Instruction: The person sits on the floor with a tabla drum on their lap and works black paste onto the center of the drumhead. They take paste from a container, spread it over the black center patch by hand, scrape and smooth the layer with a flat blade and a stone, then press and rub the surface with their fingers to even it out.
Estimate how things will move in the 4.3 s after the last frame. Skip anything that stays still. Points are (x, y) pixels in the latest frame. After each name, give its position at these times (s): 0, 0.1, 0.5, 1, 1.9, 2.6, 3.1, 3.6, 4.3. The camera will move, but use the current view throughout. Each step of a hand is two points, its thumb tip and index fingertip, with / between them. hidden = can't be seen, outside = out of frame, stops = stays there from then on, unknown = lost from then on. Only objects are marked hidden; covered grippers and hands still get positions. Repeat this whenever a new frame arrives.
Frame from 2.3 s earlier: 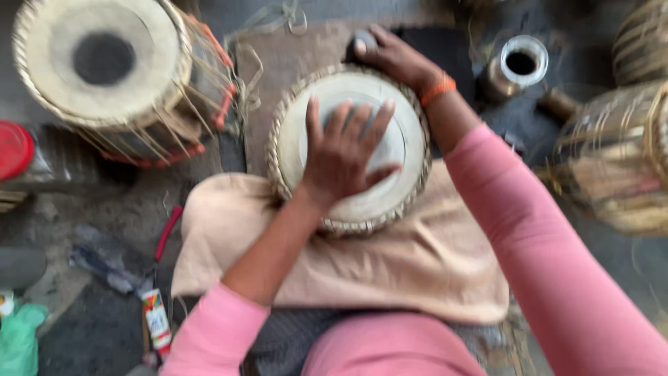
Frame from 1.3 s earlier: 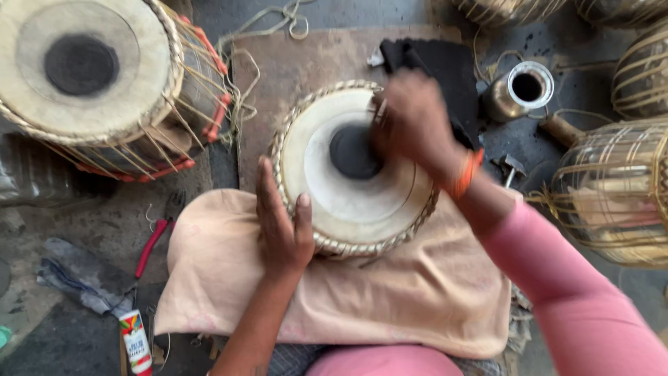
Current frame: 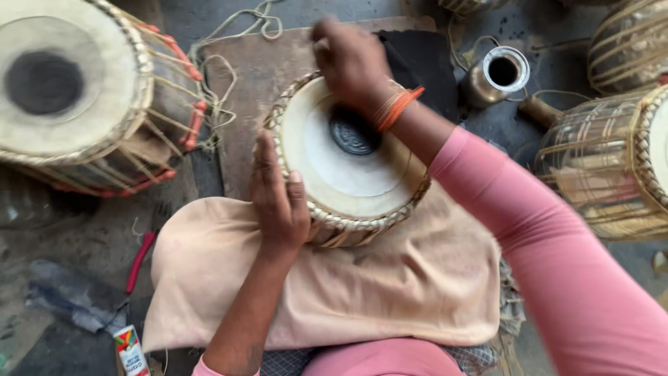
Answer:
small wooden tabla drum with braided rim: (344, 162) (348, 156) (351, 156) (308, 141) (328, 163) stops
smooth black polishing stone: hidden hidden hidden (353, 45) (384, 93) (380, 90) (379, 89) (378, 93) (339, 91)
left hand: (296, 169)/(270, 132) (293, 168)/(270, 131) (292, 172)/(270, 136) (319, 171)/(296, 122) (343, 218)/(327, 179) (313, 137)/(300, 111) (267, 135)/(264, 118) (286, 106)/(292, 113) (210, 140)/(212, 135)
right hand: (318, 73)/(312, 62) (315, 93)/(307, 83) (348, 116)/(337, 104) outside/(339, 2) (401, 34)/(380, 47) (394, 28)/(374, 44) (389, 29)/(373, 44) (383, 35)/(371, 51) (321, 82)/(328, 87)

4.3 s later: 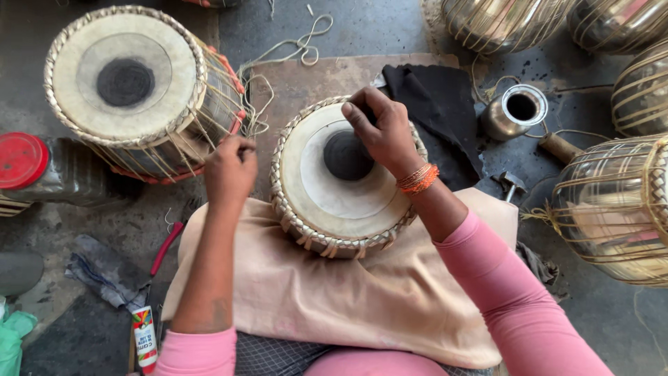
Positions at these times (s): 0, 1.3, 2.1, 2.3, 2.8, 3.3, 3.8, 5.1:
smooth black polishing stone: (365, 113) (390, 138) (388, 133) (388, 134) (390, 121) (423, 113) (443, 142) (398, 145)
left hand: (248, 148)/(250, 143) (334, 157)/(320, 136) (275, 148)/(268, 143) (189, 161)/(195, 167) (206, 246)/(196, 244) (363, 229)/(345, 170) (326, 191)/(295, 148) (364, 234)/(344, 176)
right hand: (349, 103)/(356, 108) (390, 92)/(384, 102) (389, 87)/(384, 99) (389, 86)/(385, 98) (375, 75)/(379, 75) (441, 65)/(434, 70) (471, 93)/(455, 102) (385, 103)/(388, 110)

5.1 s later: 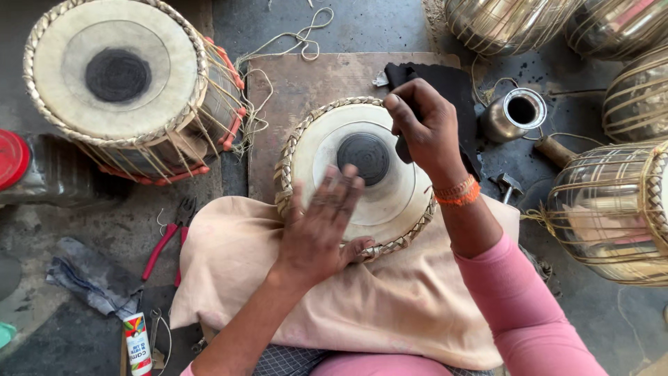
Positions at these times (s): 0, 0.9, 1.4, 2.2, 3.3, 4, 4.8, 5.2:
small wooden tabla drum with braided rim: (357, 178) (384, 164) (378, 172) (353, 174) (357, 175) (347, 180) (344, 186) (344, 187)
smooth black polishing stone: (405, 146) (399, 138) (396, 133) hidden hidden hidden (417, 164) (417, 164)
left hand: (371, 238)/(351, 178) (323, 159)/(307, 124) (316, 170)/(301, 137) (289, 181)/(275, 149) (291, 182)/(273, 153) (274, 188)/(264, 157) (262, 203)/(251, 170) (262, 204)/(249, 171)
right hand: (393, 102)/(395, 110) (373, 85)/(367, 67) (387, 116)/(388, 109) (333, 161)/(347, 148) (326, 146)/(338, 137) (447, 70)/(445, 82) (430, 136)/(424, 122) (462, 115)/(468, 108)

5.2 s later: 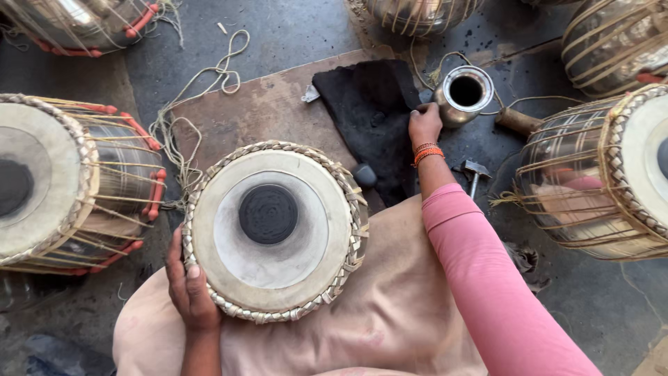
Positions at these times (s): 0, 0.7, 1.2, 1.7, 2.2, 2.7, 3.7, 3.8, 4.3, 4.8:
long flat metal blade: hidden hidden hidden hidden hidden hidden (118, 161) (187, 114) (304, 78) (328, 97)
left hand: (194, 268)/(180, 232) (193, 274)/(178, 237) (194, 268)/(179, 234) outside (152, 352)/(151, 349) outside (103, 262)/(88, 242) (162, 190)/(155, 174) (266, 83)/(269, 84) (302, 111)/(314, 107)
right hand: (411, 102)/(416, 94) (462, 93)/(466, 95) (434, 110)/(431, 88) (371, 147)/(373, 108) (380, 138)/(385, 111) (382, 139)/(385, 118) (373, 133)/(373, 114) (372, 135)/(373, 117) (390, 138)/(393, 126) (377, 166)/(382, 122)

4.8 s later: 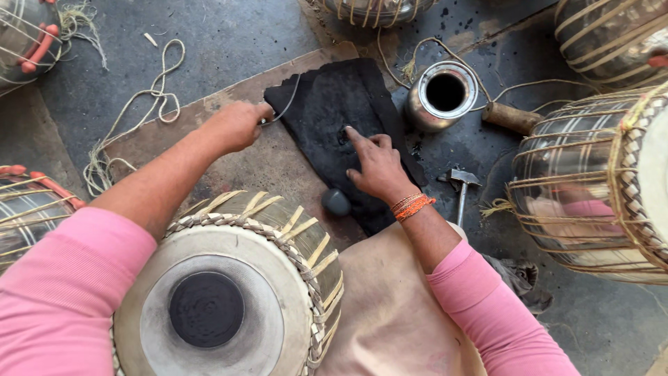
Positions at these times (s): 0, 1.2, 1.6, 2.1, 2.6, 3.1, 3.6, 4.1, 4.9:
long flat metal blade: (286, 104) (434, 167) (516, 248) (484, 279) (465, 277) (485, 259) (461, 280) (264, 82) (294, 97)
crumpled grey rag: (519, 285) (491, 295) (515, 310) (521, 298) (489, 286) (501, 313) (501, 291) (528, 277) (528, 277)
left hand: (258, 125)/(272, 117) (364, 204)/(356, 198) (474, 302)/(473, 307) (457, 333)/(450, 342) (443, 335)/(441, 346) (450, 325)/(451, 337) (418, 343)/(411, 345) (226, 116)/(218, 118) (240, 143)/(237, 130)
right hand: (352, 176)/(351, 126) (491, 279)/(504, 268) (507, 309)/(501, 291) (515, 268)/(510, 260) (495, 258)/(487, 255) (492, 306)/(481, 296) (520, 263)/(532, 263) (354, 187)/(361, 133) (386, 157)/(373, 141)

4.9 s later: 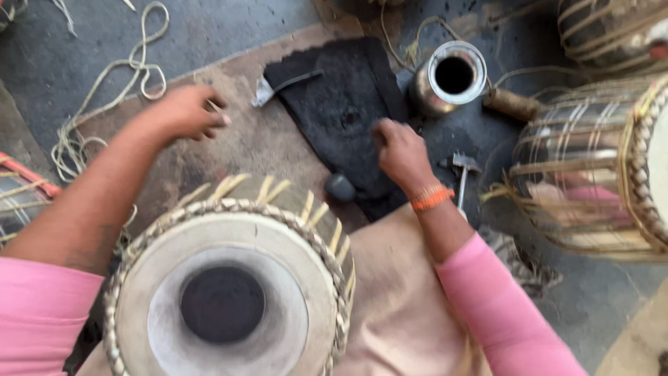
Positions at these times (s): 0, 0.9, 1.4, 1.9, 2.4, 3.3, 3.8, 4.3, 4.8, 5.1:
small wooden tabla drum with braided rim: (228, 292) (240, 280) (240, 283) (233, 301) (235, 298) (241, 292) (213, 333) (224, 315) stops
left hand: (228, 125)/(224, 110) (129, 236)/(130, 226) (135, 235)/(138, 225) (119, 257)/(135, 221) (129, 248)/(142, 221) (124, 261)/(142, 253) (184, 200)/(198, 168) (197, 198)/(209, 170) (193, 203)/(205, 174) (194, 204)/(203, 178)
right hand: (384, 143)/(370, 126) (341, 150)/(344, 105) (357, 137)/(349, 96) (358, 133)/(346, 94) (365, 127)/(354, 92) (383, 138)/(370, 106) (301, 305)/(272, 235) (274, 342)/(235, 268) (266, 362)/(227, 287) (263, 367)/(230, 291)

